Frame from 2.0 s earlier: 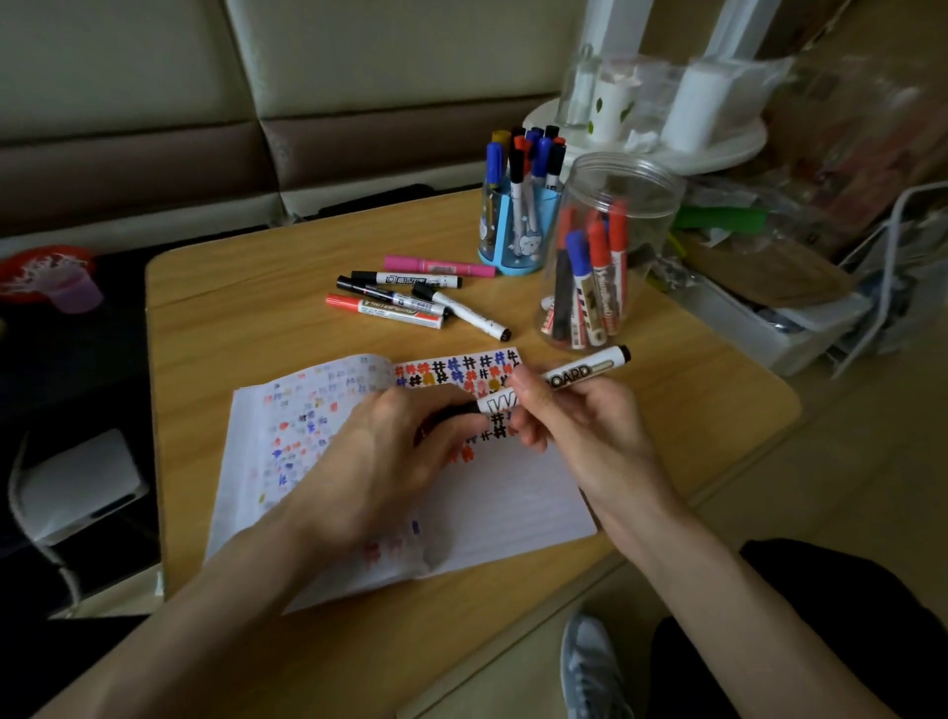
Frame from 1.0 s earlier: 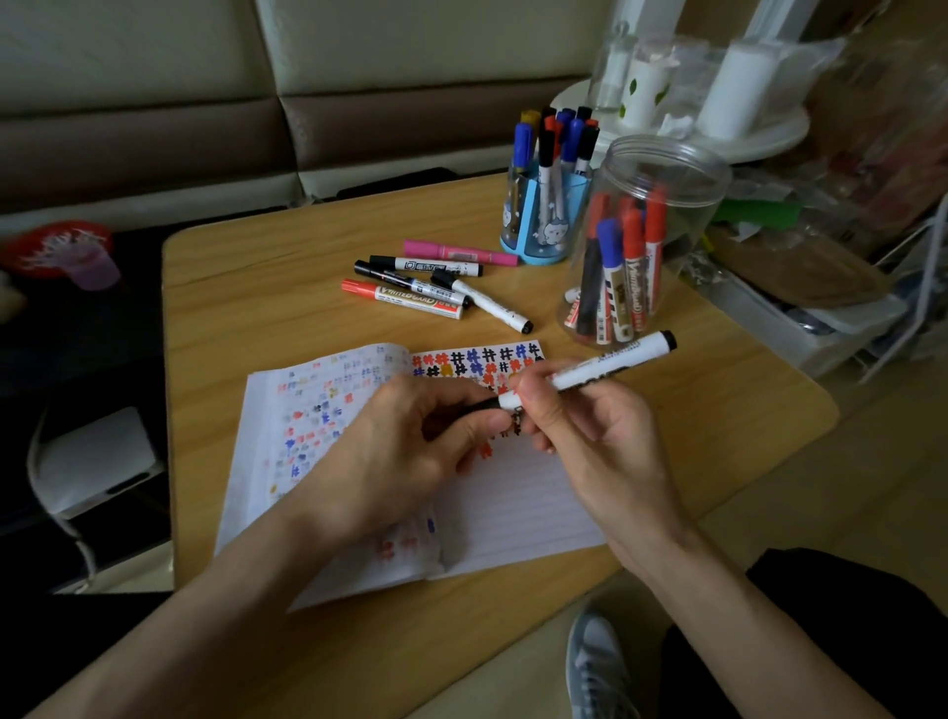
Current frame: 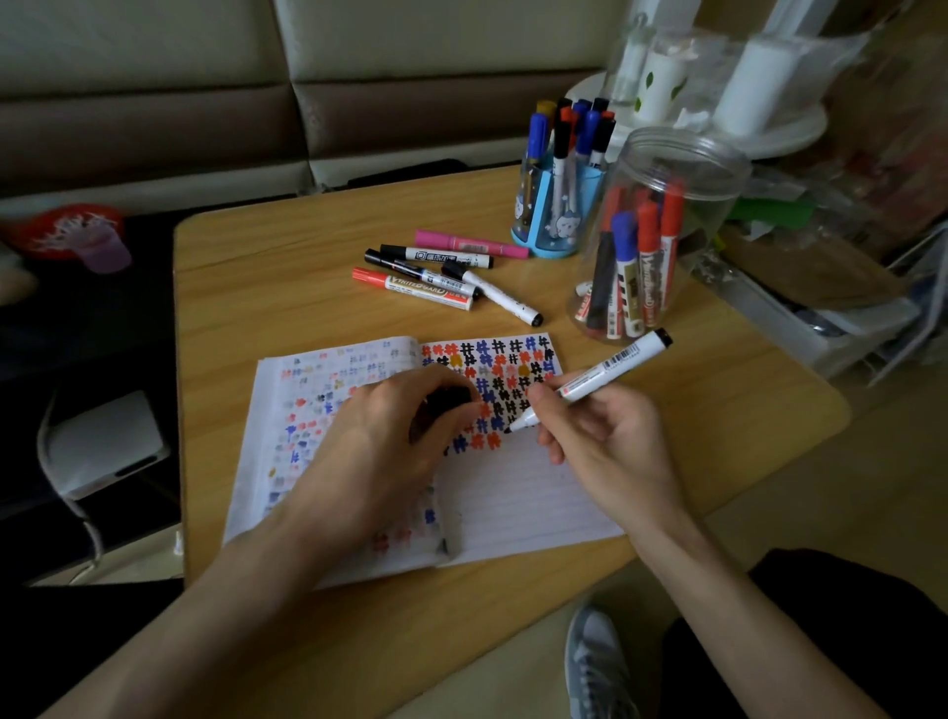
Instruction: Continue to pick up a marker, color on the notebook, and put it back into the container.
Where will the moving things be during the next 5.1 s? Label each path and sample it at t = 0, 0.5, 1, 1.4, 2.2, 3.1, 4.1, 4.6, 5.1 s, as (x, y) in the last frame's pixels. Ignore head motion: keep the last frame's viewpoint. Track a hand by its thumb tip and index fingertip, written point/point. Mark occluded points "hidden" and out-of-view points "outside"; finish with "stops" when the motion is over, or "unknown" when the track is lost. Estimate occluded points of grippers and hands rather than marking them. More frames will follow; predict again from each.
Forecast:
white whiteboard marker with black lettering: (588, 381) (585, 385) (589, 385) (588, 386) (587, 385) (568, 380) (534, 295) (670, 61) (678, 182)
black marker cap: (449, 397) (454, 405) (454, 397) (453, 386) (464, 406) (475, 399) (457, 284) outside (671, 124)
left hand: (477, 406)/(483, 388) (483, 417)/(482, 389) (484, 396)/(489, 386) (467, 394)/(478, 370) (472, 420)/(481, 387) (480, 408)/(490, 384) (475, 310)/(478, 292) (633, 3)/(624, 2) (675, 142)/(672, 93)
right hand: (537, 396)/(534, 409) (533, 397)/(534, 415) (538, 398)/(539, 409) (537, 400)/(538, 410) (531, 404)/(535, 417) (548, 385)/(523, 403) (619, 307)/(610, 296) (619, 281)/(711, 223) (625, 266)/(703, 225)

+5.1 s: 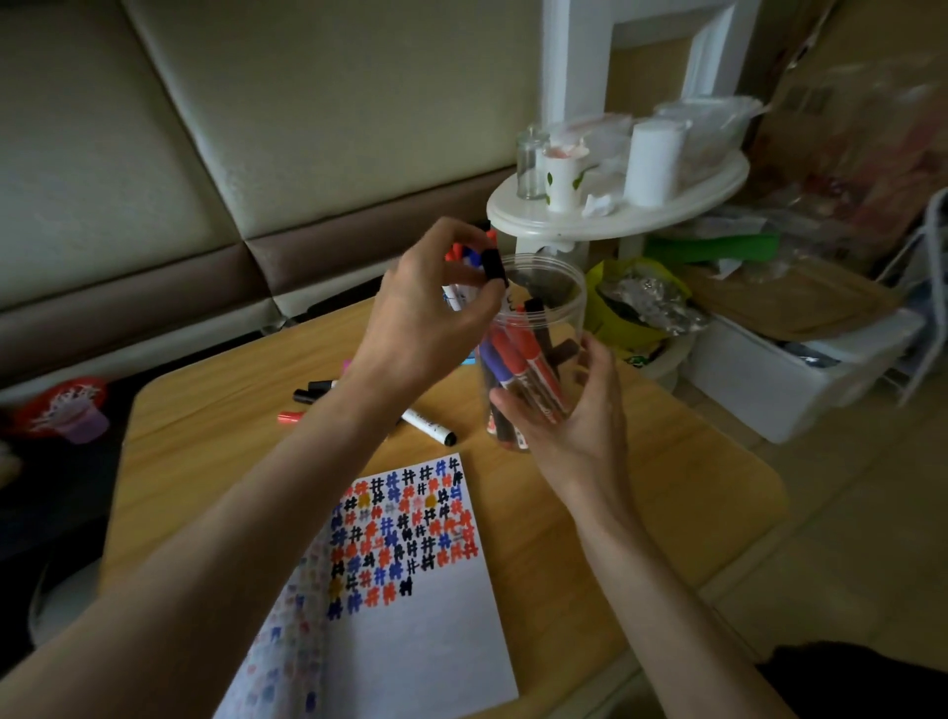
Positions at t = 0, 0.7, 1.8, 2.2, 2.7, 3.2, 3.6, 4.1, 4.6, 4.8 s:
plain white marker with black ends: (418, 421) (418, 421) (364, 424) (391, 496) (496, 445) (483, 515) (498, 508) (486, 512) (495, 508) (484, 516)
black marker cap: (376, 395) (376, 395) (317, 411) (344, 530) (328, 536) (348, 543) (358, 554) stops
left hand: (500, 282)/(488, 240) (358, 413)/(371, 391) (283, 513)/(270, 449) (336, 549)/(352, 535) (297, 546)/(331, 563) (340, 569)/(358, 536) (353, 580)/(351, 549) stops
right hand: (495, 392)/(578, 330) (498, 407)/(531, 400) (397, 447)/(402, 436) (407, 490)/(409, 476) (442, 472)/(440, 479) (417, 549)/(421, 541) (436, 541)/(440, 534) (423, 548)/(429, 543) (429, 545)/(436, 542) (419, 558)/(424, 556)

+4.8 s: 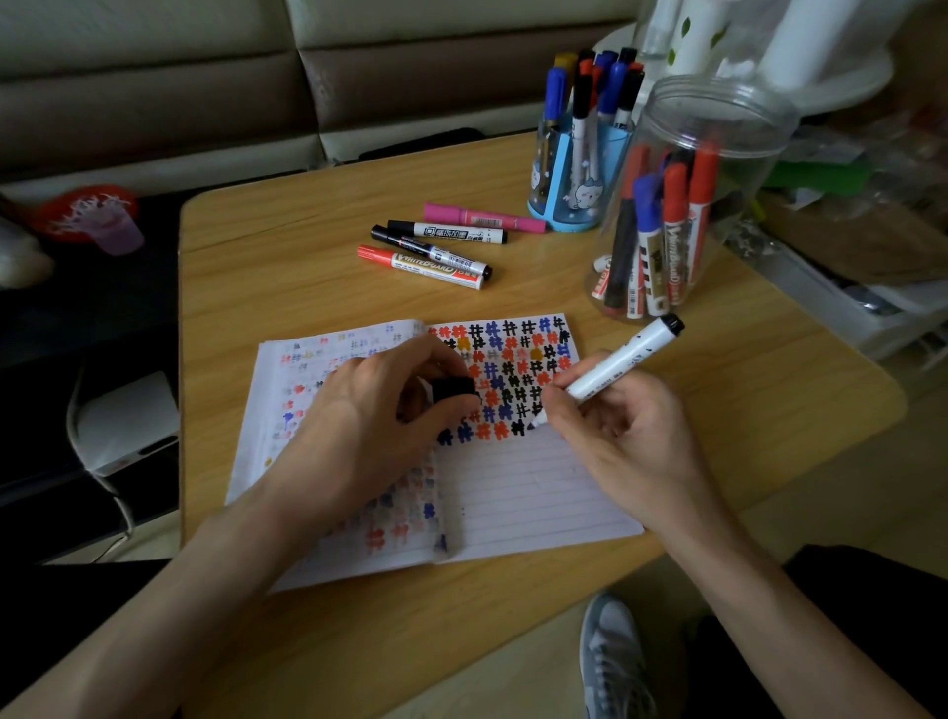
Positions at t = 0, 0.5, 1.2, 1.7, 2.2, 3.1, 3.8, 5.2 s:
plain white marker with black ends: (609, 371) (608, 370) (625, 352) (569, 354) (571, 356) outside hidden hidden
black marker cap: (453, 388) (452, 383) (467, 381) (474, 366) (476, 373) outside hidden hidden
red marker cap: (375, 255) (375, 255) (375, 255) (375, 255) (375, 255) hidden hidden (382, 278)
left hand: (478, 400)/(469, 373) (480, 391)/(472, 372) (470, 398)/(474, 367) (480, 385)/(484, 355) (480, 386)/(500, 352) outside (573, 369)/(580, 341) (381, 314)/(380, 278)
right hand: (543, 398)/(547, 398) (543, 399)/(548, 403) (562, 374)/(563, 368) (555, 353)/(522, 350) (547, 357)/(516, 356) outside (740, 340)/(735, 324) (466, 277)/(470, 263)

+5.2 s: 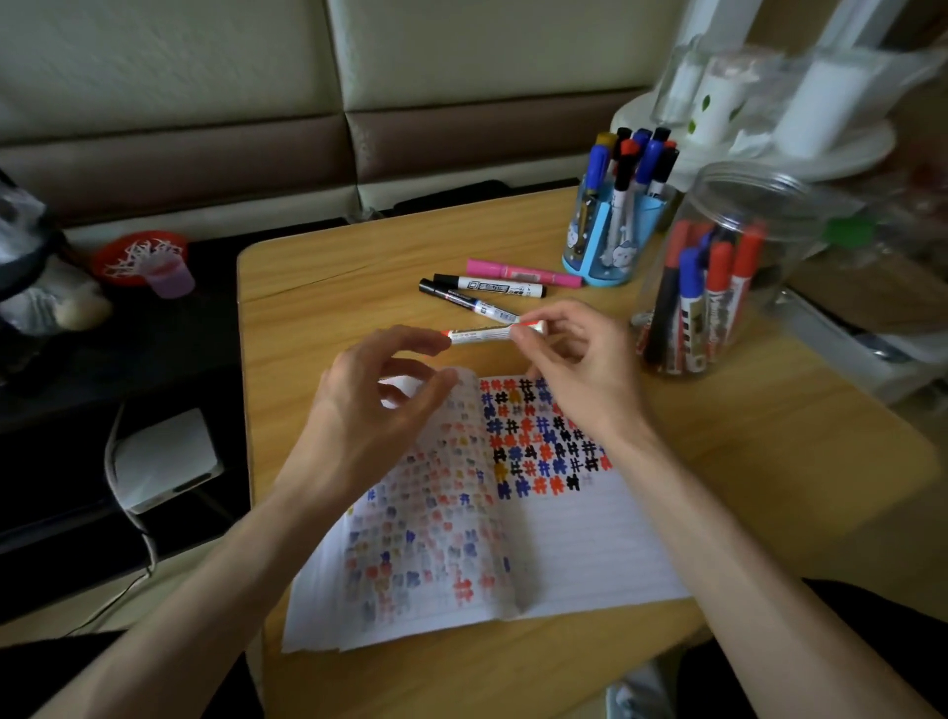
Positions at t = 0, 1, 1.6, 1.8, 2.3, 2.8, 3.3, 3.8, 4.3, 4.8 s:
red and white whiteboard marker: (486, 334) (671, 410) (660, 412) (788, 376) (675, 436) (670, 440) (671, 441) (670, 442) (689, 433) (657, 426)
red marker cap: (446, 338) (648, 439) (626, 442) (557, 414) (558, 440) (550, 441) (553, 441) (550, 439) (563, 446) (596, 447)
left hand: (450, 374)/(448, 340) (616, 434)/(603, 458) (598, 436)/(591, 454) (533, 407)/(531, 436) (557, 433)/(553, 419) (555, 436)/(545, 424) (557, 435)/(546, 424) (554, 432)/(545, 423) (549, 445)/(558, 412) (569, 449)/(567, 425)
right hand: (521, 336)/(524, 323) (640, 406)/(623, 423) (624, 409)/(606, 436) (735, 372)/(707, 389) (620, 442)/(620, 442) (620, 444)/(620, 450) (621, 447)/(622, 450) (619, 447)/(619, 458) (632, 439)/(632, 448) (635, 433)/(623, 421)

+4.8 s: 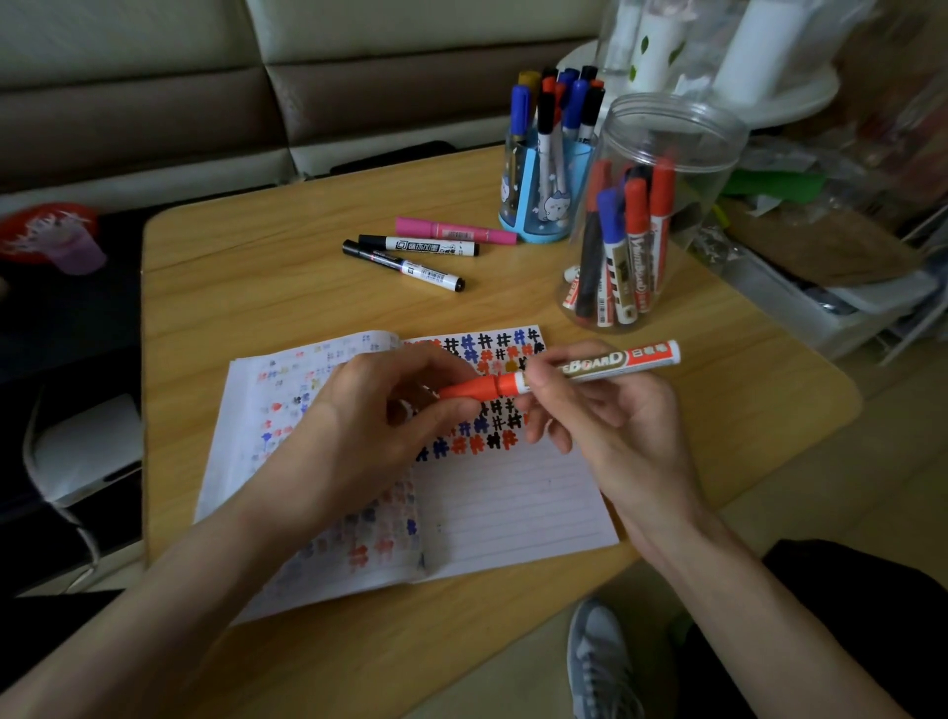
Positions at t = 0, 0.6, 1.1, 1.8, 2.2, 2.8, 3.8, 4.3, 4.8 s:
red and white whiteboard marker: (563, 372) (570, 362) (574, 145) (675, 173) hidden hidden hidden hidden hidden
red marker cap: (470, 390) (489, 378) (493, 99) (665, 115) hidden hidden hidden hidden hidden
slim half-black, half-white marker: (403, 265) (403, 265) (403, 265) (403, 265) (403, 265) (403, 265) (480, 324) (582, 378) (608, 384)
slim black marker cap: (358, 251) (358, 251) (358, 251) (358, 251) (358, 251) (358, 251) (409, 344) (491, 394) (465, 394)
left hand: (474, 402)/(477, 379) (494, 383)/(505, 370) (507, 121)/(508, 120) (672, 111)/(665, 68) (558, 201)/(553, 155) (395, 337)/(391, 310) (414, 339)/(431, 322) (517, 408)/(534, 401) (479, 405)/(491, 384)
right hand: (542, 381)/(533, 371) (536, 379)/(524, 363) (653, 279)/(676, 253) (655, 256)/(717, 210) (612, 285)/(644, 273) (451, 304)/(465, 267) (525, 315)/(518, 312) (541, 385)/(532, 381) (567, 393)/(563, 402)

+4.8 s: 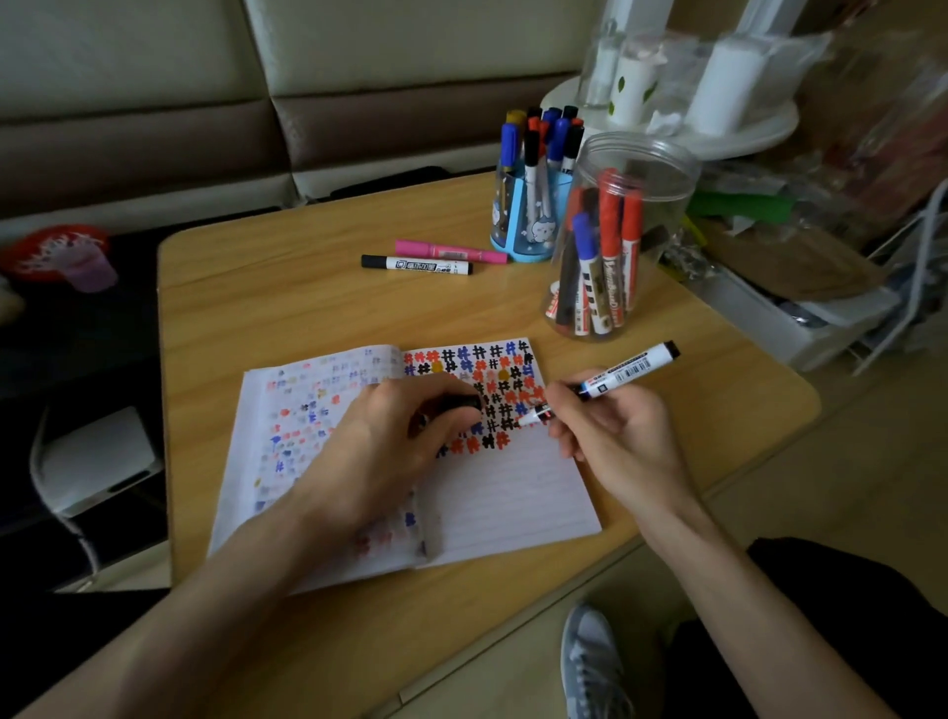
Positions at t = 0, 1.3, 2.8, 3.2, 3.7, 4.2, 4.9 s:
slim half-black, half-white marker: (590, 388) (584, 397) (576, 381) (910, 405) hidden hidden hidden
slim black marker cap: (461, 402) (461, 405) (490, 410) (761, 432) hidden hidden hidden
left hand: (475, 408)/(485, 390) (477, 418)/(484, 391) (511, 422)/(518, 399) (768, 473)/(743, 408) (863, 506)/(842, 451) (469, 374)/(474, 344) (369, 312)/(374, 286)
right hand: (554, 397)/(550, 405) (543, 406)/(545, 406) (562, 386)/(544, 379) (870, 394)/(873, 392) outside (603, 357)/(613, 334) (395, 273)/(420, 228)

